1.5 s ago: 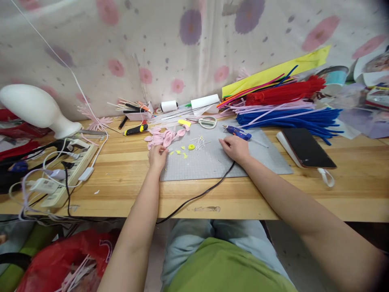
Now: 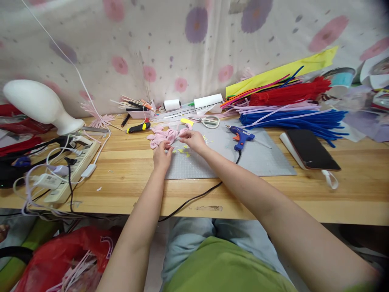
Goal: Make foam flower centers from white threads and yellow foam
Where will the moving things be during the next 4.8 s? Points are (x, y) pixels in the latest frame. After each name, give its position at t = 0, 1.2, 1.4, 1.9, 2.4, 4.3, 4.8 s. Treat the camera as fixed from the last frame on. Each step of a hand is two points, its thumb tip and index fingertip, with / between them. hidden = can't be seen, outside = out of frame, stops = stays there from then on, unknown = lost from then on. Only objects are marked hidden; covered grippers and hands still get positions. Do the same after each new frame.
blue hot glue gun: (241, 136) (241, 136) (241, 134) (236, 123) (217, 141) (217, 142) (238, 126)
short white thread: (175, 141) (185, 145) (185, 145) (187, 146) (191, 143) (191, 143) (175, 140)
left hand: (172, 148)/(170, 143) (184, 143)/(186, 147) (181, 144)/(184, 147) (184, 145)/(186, 148) (188, 146)/(190, 148) (187, 145)/(189, 147) (176, 139)/(179, 142)
right hand: (180, 140)/(179, 137) (211, 130)/(211, 130) (234, 138)/(247, 135) (236, 135)/(241, 130) (212, 148)/(213, 147) (212, 148)/(213, 146) (232, 131)/(239, 132)

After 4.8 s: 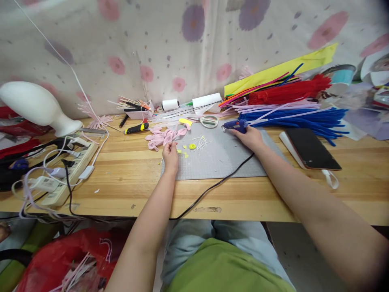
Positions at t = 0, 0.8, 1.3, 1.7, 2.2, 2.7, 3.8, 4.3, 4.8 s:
short white thread: (173, 140) (172, 141) (172, 141) (192, 141) (203, 142) stops
small yellow foam piece: (186, 156) (186, 156) (186, 156) (205, 142) stops
left hand: (174, 140)/(177, 143) (171, 139)/(176, 140) (171, 140)/(176, 142) (192, 141)/(193, 144) (202, 142)/(204, 145) (204, 144)/(205, 146) (204, 144)/(204, 143) stops
right hand: (231, 130)/(238, 132) (208, 145)/(203, 141) (185, 145)/(185, 145) (207, 141)/(208, 141) (209, 142)/(208, 139) (208, 142)/(207, 139) stops

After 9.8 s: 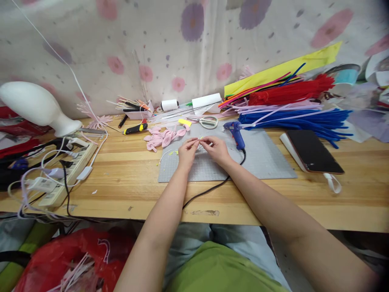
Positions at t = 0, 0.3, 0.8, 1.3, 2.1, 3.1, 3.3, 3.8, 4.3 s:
blue hot glue gun: (235, 131) (235, 131) (235, 131) (235, 131) (210, 141) stops
short white thread: (199, 141) (200, 141) (200, 142) (191, 142) (185, 140) stops
small yellow foam piece: (199, 140) (201, 139) (201, 140) (193, 141) (186, 138) stops
left hand: (198, 142)/(200, 141) (198, 142)/(200, 142) (199, 144)/(201, 141) (193, 142)/(193, 140) (186, 141)/(187, 137) stops
right hand: (200, 142)/(199, 143) (201, 142)/(201, 143) (200, 143)/(203, 140) (225, 142)/(235, 146) (205, 148)/(205, 146) stops

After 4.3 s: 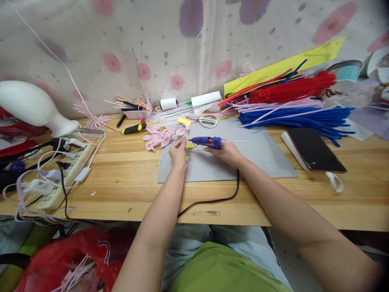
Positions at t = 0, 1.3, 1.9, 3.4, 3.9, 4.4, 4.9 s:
blue hot glue gun: (209, 142) (234, 130) stops
short white thread: (186, 139) (188, 141) (188, 140) (199, 142) stops
small yellow foam piece: (187, 138) (188, 140) (189, 139) (200, 139) stops
right hand: (205, 148)/(207, 148) (188, 142)/(190, 143) (189, 142)/(191, 143) (201, 136)/(201, 138) (204, 135)/(205, 137) (202, 136)/(203, 140) (201, 138)/(202, 141)

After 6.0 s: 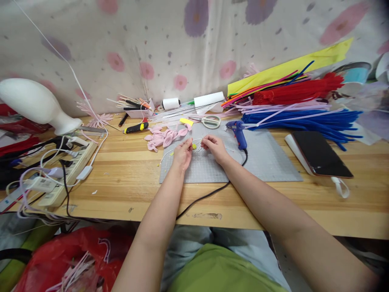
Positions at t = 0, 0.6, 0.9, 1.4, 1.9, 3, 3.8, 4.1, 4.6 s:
short white thread: (199, 141) (194, 144) (195, 147) (194, 148) (197, 150) (197, 146) stops
left hand: (192, 139)/(191, 139) (194, 139)/(195, 139) (194, 139)/(196, 140) (195, 140)/(196, 141) (198, 141)/(197, 143) (197, 142)/(196, 142) (196, 146)/(197, 145) stops
right hand: (202, 140)/(203, 144) (193, 146)/(195, 149) (195, 146)/(197, 150) (193, 146)/(196, 148) (194, 147)/(198, 149) (198, 144)/(198, 146) (197, 146)/(197, 148) stops

